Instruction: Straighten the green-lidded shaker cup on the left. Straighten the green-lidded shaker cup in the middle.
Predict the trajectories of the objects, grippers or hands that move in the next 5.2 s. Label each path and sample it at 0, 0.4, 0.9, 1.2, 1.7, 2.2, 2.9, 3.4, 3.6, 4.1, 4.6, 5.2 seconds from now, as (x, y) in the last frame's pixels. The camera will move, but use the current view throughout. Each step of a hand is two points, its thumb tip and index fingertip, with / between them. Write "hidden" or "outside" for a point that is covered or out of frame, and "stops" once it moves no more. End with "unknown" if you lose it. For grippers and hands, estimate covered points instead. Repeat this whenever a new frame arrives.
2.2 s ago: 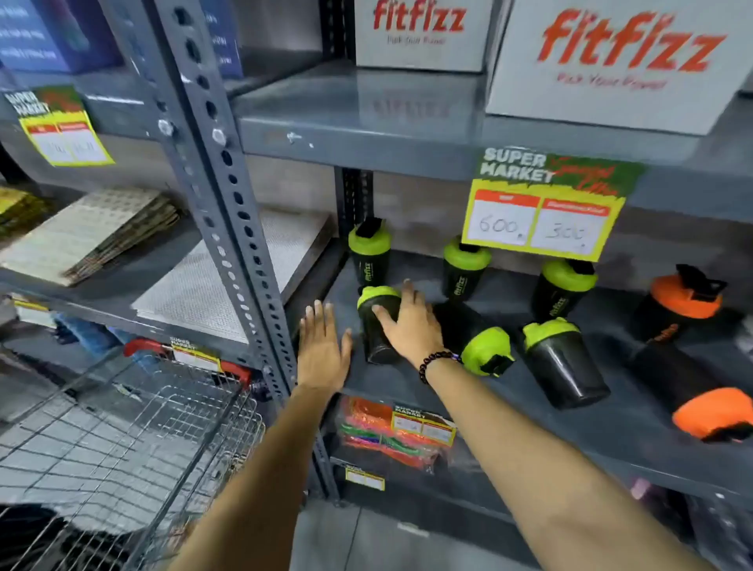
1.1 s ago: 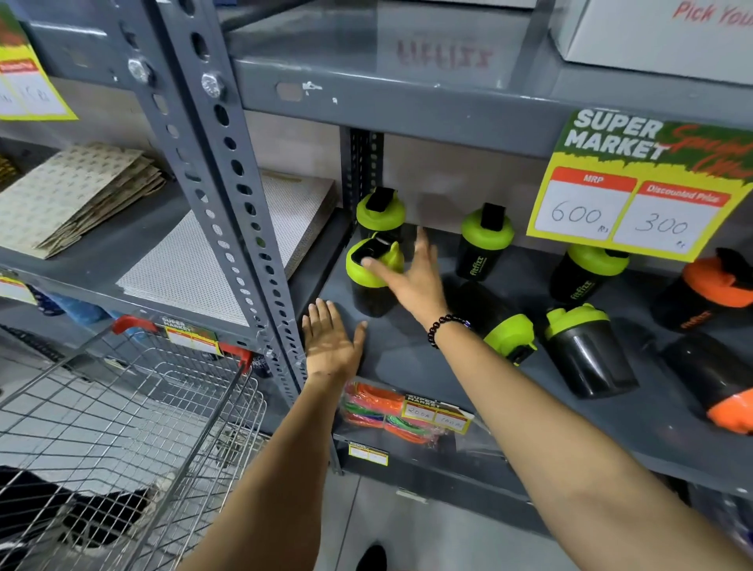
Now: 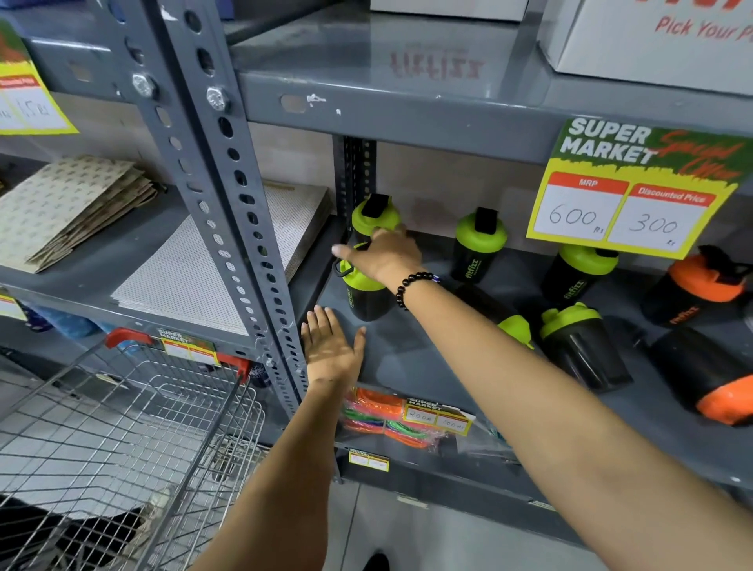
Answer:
green-lidded black shaker cup: (499, 319) (499, 319) (499, 319) (499, 319) (483, 327) (500, 313) (486, 305) stops
green-lidded black shaker cup: (585, 346) (585, 346) (585, 346) (585, 346) (585, 346) (585, 346) (585, 346) (585, 346) (585, 346) (588, 356) (589, 351) (624, 334)
left hand: (359, 327)/(322, 306) (359, 327)/(322, 307) (359, 327)/(322, 306) (368, 334)/(328, 313) (429, 355)/(395, 324) (437, 342)/(407, 313) (437, 341)/(409, 312) (439, 341)/(410, 311) (438, 341)/(409, 312) (463, 356)/(428, 325) (536, 383)/(497, 349) (554, 369)/(520, 335)
right hand: (338, 248)/(371, 247) (347, 266)/(352, 237) (342, 271)/(348, 234) (392, 272)/(405, 239) (484, 371)/(498, 301) (496, 326)/(502, 282) (473, 270)/(494, 276) (469, 275)/(495, 288) (468, 276)/(494, 290) (572, 287)/(596, 298) (586, 355)/(608, 344) (610, 360)/(616, 336)

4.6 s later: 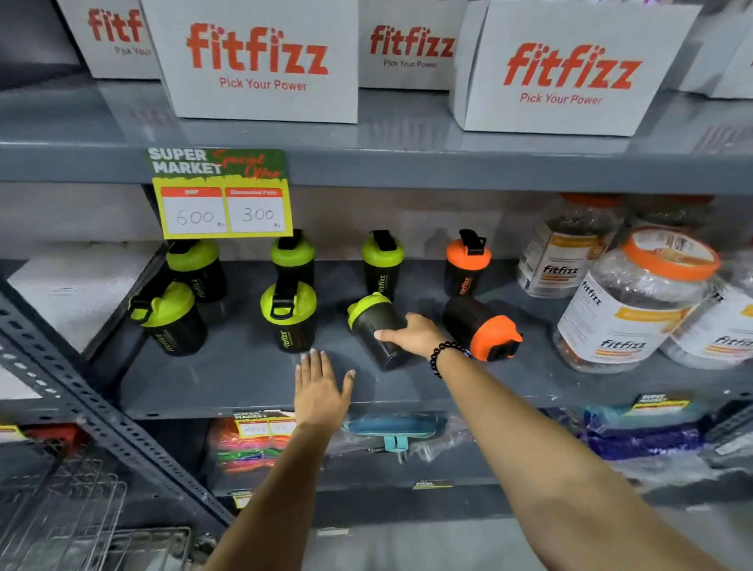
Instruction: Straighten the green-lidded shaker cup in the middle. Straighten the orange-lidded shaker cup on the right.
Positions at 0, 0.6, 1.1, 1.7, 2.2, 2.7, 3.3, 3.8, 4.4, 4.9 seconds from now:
green-lidded black shaker cup: (380, 330) (401, 309) (402, 313) (394, 311) stops
orange-lidded black shaker cup: (482, 328) (482, 328) (482, 328) (482, 328) (482, 328) (482, 328) (482, 328) (482, 328) (464, 334) (474, 325)
left hand: (348, 368)/(317, 348) (367, 353)/(340, 332) (366, 354)/(342, 332) (366, 354)/(341, 332) (366, 354)/(341, 332) (367, 352)/(342, 331) (367, 353)/(341, 333) (383, 356)/(357, 332) (456, 363)/(433, 335) (456, 362)/(434, 333)
right hand: (375, 333)/(405, 321) (395, 333)/(400, 312) (436, 289)/(453, 298) (379, 297)/(395, 289) (391, 285)/(400, 281) (397, 266)/(398, 264) (380, 297)/(395, 265) (423, 289)/(441, 269) (486, 371)/(498, 313) (486, 348)/(506, 305)

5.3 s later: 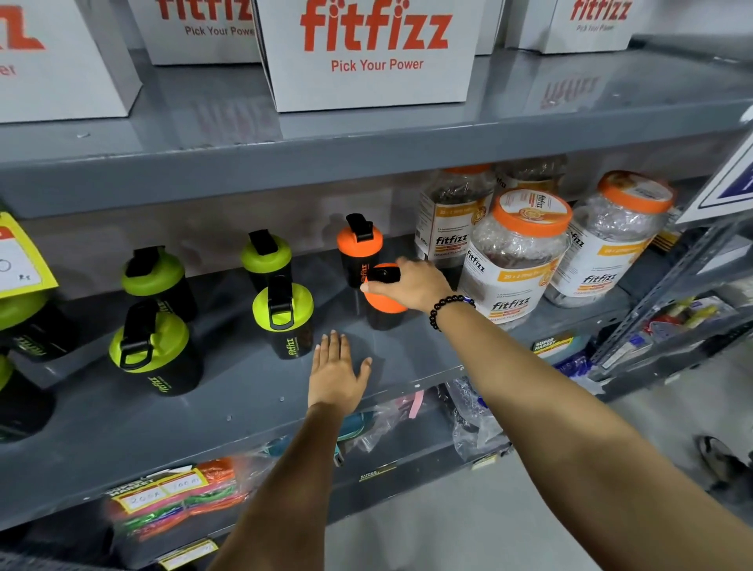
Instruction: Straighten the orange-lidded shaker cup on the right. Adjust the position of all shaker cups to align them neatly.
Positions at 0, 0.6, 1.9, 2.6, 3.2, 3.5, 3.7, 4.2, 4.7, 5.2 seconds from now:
green-lidded black shaker cup: (16, 399) (16, 399) (16, 399) (16, 399) (16, 399) (16, 399) (16, 399) (30, 385) stops
green-lidded black shaker cup: (285, 319) (285, 319) (290, 322) (284, 335) stops
left hand: (365, 355)/(338, 331) (365, 355)/(338, 331) (301, 296)/(277, 296) (298, 308)/(270, 309) (285, 289)/(252, 303) (173, 274)/(143, 278) (71, 306)/(29, 297) (3, 409)/outside outside outside
right hand: (366, 287)/(395, 274) (373, 270)/(401, 272) (372, 276)/(379, 274) (373, 288)/(380, 284) (367, 259)/(381, 254) (288, 258)/(305, 232) (214, 277)/(236, 248) (108, 387)/(136, 302) (129, 374)/(135, 314) (118, 384)/(124, 321)

